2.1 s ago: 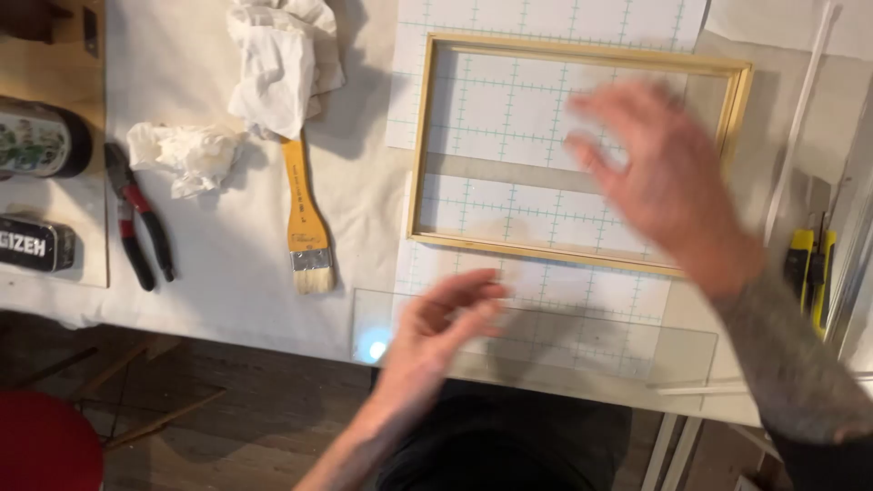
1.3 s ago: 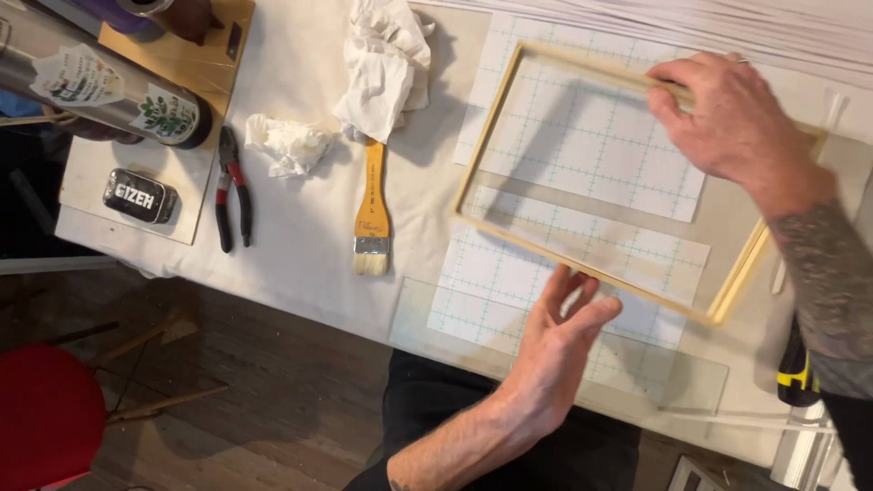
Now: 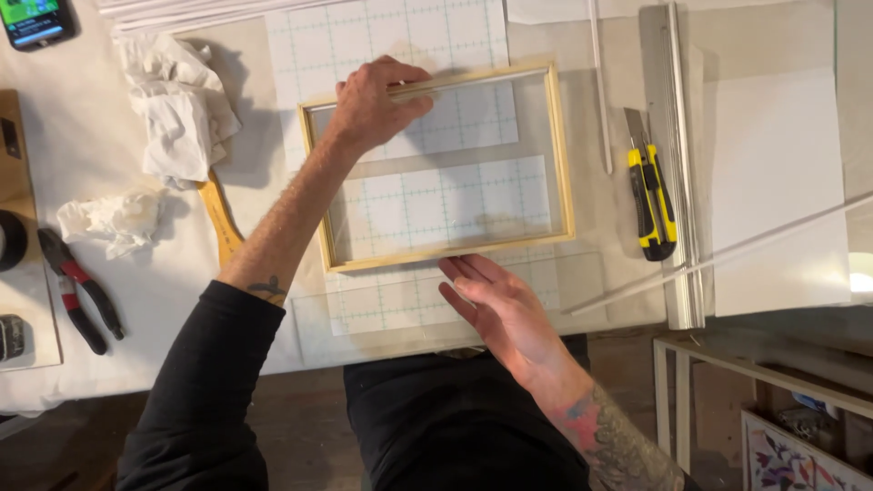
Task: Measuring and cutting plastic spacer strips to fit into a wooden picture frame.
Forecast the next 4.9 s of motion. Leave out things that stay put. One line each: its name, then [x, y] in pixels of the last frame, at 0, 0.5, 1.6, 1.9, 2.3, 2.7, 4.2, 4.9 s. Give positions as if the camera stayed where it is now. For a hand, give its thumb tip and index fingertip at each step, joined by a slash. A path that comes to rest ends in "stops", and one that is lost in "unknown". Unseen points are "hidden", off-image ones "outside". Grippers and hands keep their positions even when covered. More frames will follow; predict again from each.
white plastic spacer strip: [723, 254] [723, 254] [558, 292] [535, 299] [513, 256] [529, 256] [451, 249] [448, 246]
left hand: [425, 105]/[425, 83] [430, 113]/[427, 86] [513, 317]/[515, 300] [463, 324]/[466, 309] [412, 278]/[412, 259] [419, 275]/[412, 251] [324, 262]/[315, 247] [319, 261]/[316, 248]
right hand: [465, 280]/[452, 251] [480, 288]/[465, 265] [584, 299]/[564, 278] [582, 288]/[574, 265] [598, 253]/[598, 245] [591, 242]/[583, 231] [545, 250]/[530, 229] [532, 249]/[522, 229]

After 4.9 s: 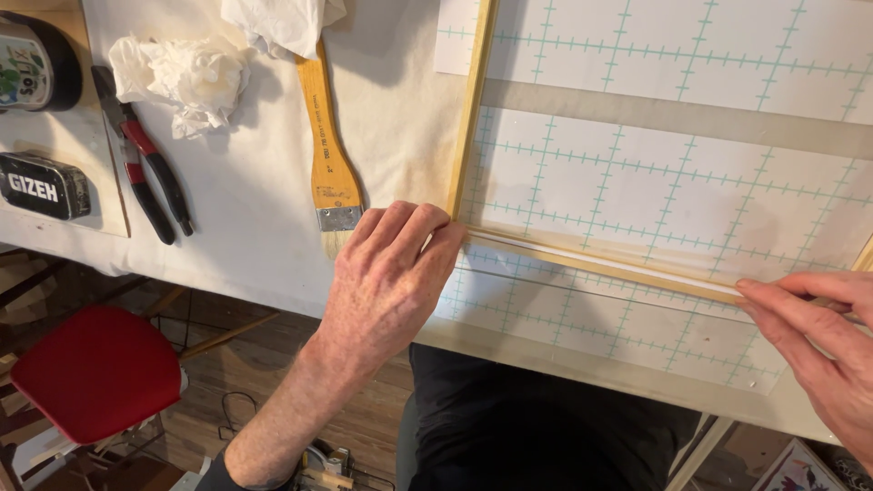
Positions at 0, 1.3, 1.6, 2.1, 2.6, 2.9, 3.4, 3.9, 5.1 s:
white plastic spacer strip: [634, 274] [635, 269] [643, 268] [705, 282] [677, 282] [678, 280] [725, 291] [799, 296] [823, 313]
left hand: [451, 246]/[452, 228] [438, 251]/[448, 223] [442, 246]/[452, 220] [449, 239]/[447, 222] [459, 242]/[458, 225] [466, 248]/[460, 229] [581, 273]/[604, 257] [733, 308]/[768, 290] [772, 317]/[785, 312]
right hand: [747, 307]/[751, 278] [740, 302]/[741, 278] [751, 306]/[746, 276] [804, 330]/[808, 297] [832, 341]/[833, 308] [829, 332]/[827, 308] [842, 333]/[841, 302] [833, 338]/[837, 304] unknown

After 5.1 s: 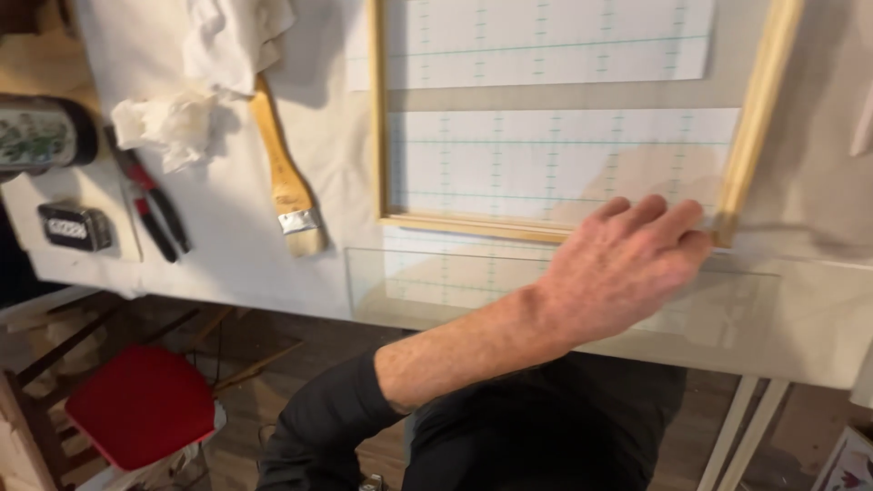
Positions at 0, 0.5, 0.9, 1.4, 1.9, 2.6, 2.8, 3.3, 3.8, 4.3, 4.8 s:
white plastic spacer strip: [709, 243] [718, 262] [717, 251] [726, 252] [733, 248] [724, 248] [721, 249] stops
yellow and black utility knife: hidden outside outside [783, 415] [748, 389] [745, 383] [745, 381] [745, 385] [744, 385] [745, 384] [749, 390]
left hand: [669, 255]/[678, 248] [659, 261]/[677, 262] [656, 250]/[683, 250] [657, 257]/[693, 247] [666, 256]/[695, 248] [664, 258]/[688, 248] [660, 261]/[687, 247] stops

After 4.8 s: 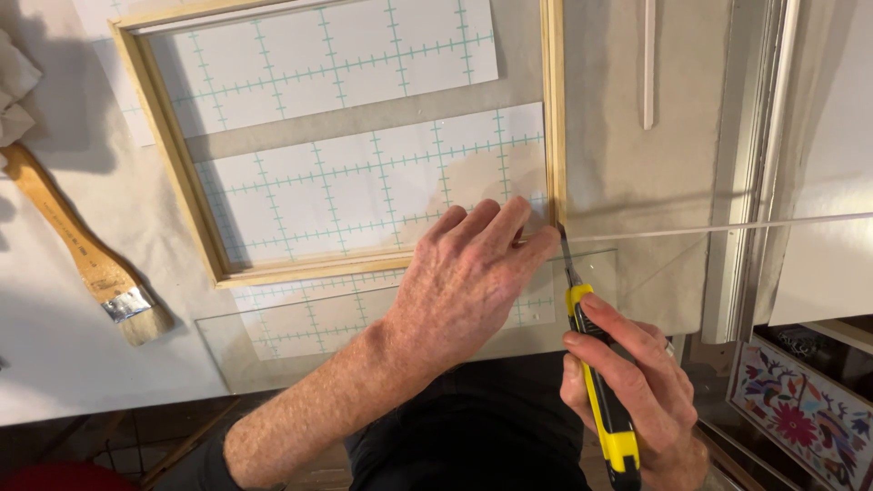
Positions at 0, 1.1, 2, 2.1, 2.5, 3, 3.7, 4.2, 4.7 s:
white plastic spacer strip: [559, 239] [583, 407] [576, 363] [574, 361] [573, 362] [572, 361] stops
yellow and black utility knife: [600, 376] [655, 490] [605, 432] [601, 426] [595, 424] [591, 426] [590, 426] [588, 424] [589, 440]
left hand: [508, 261]/[532, 243] [552, 406]/[566, 400] [537, 377]/[555, 364] [538, 379]/[558, 363] [541, 381]/[562, 364] [543, 384]/[565, 363] [537, 385]/[559, 367] stops
right hand: [567, 349]/[578, 332] outside/[674, 472] [590, 457]/[605, 422] [587, 453]/[602, 416] [579, 450]/[597, 415] [576, 452]/[593, 418] [578, 452]/[598, 420] [574, 452]/[593, 419] [575, 454]/[601, 418]

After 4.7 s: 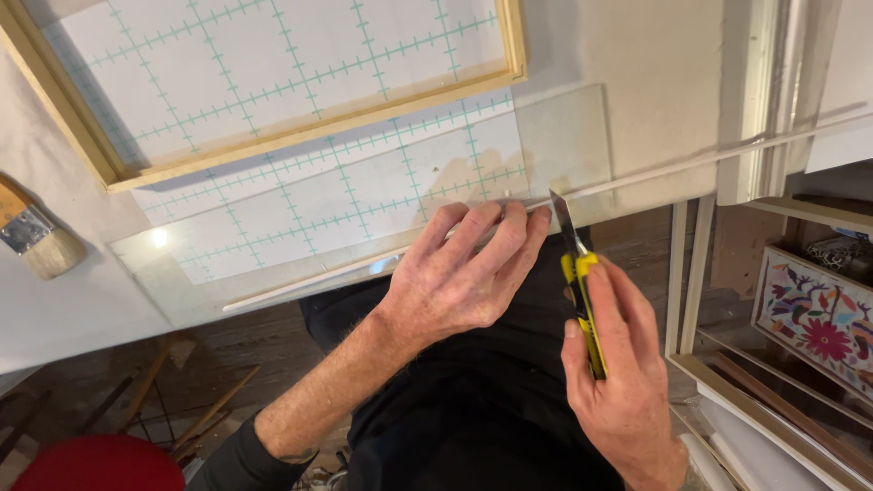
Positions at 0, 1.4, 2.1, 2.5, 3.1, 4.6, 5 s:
yellow and black utility knife: [585, 300] [581, 287] [580, 285] [579, 283] [577, 284] [580, 290] [585, 289]

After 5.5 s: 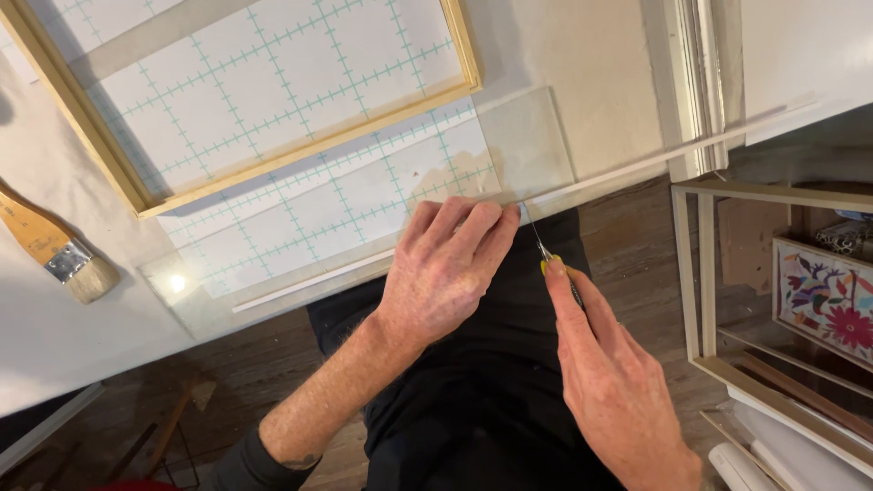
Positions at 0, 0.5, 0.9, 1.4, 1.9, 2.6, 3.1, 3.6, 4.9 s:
white plastic spacer strip: [518, 206] [516, 206] [514, 207] [373, 262] [369, 296] [357, 430] [343, 438] [312, 469] outside
white plastic strip offcut: hidden hidden hidden [655, 149] [749, 141] outside outside hidden hidden
yellow and black utility knife: [559, 278] [557, 278] [554, 279] [555, 269] [653, 197] [750, 27] [477, 414] [421, 484] outside
left hand: [494, 249]/[511, 209] [493, 253]/[510, 207] [492, 252]/[508, 208] [493, 262]/[507, 220] [494, 265]/[506, 231] [469, 373]/[460, 381] [346, 451]/[338, 430] [311, 484]/[311, 463] outside/[299, 489]
right hand: [562, 333]/[560, 263] [554, 321]/[558, 265] [554, 320]/[554, 266] [560, 318]/[559, 264] [657, 214]/[668, 155] [685, 70]/outside [464, 391]/[449, 365] [401, 433]/[391, 421] [352, 482]/[346, 466]

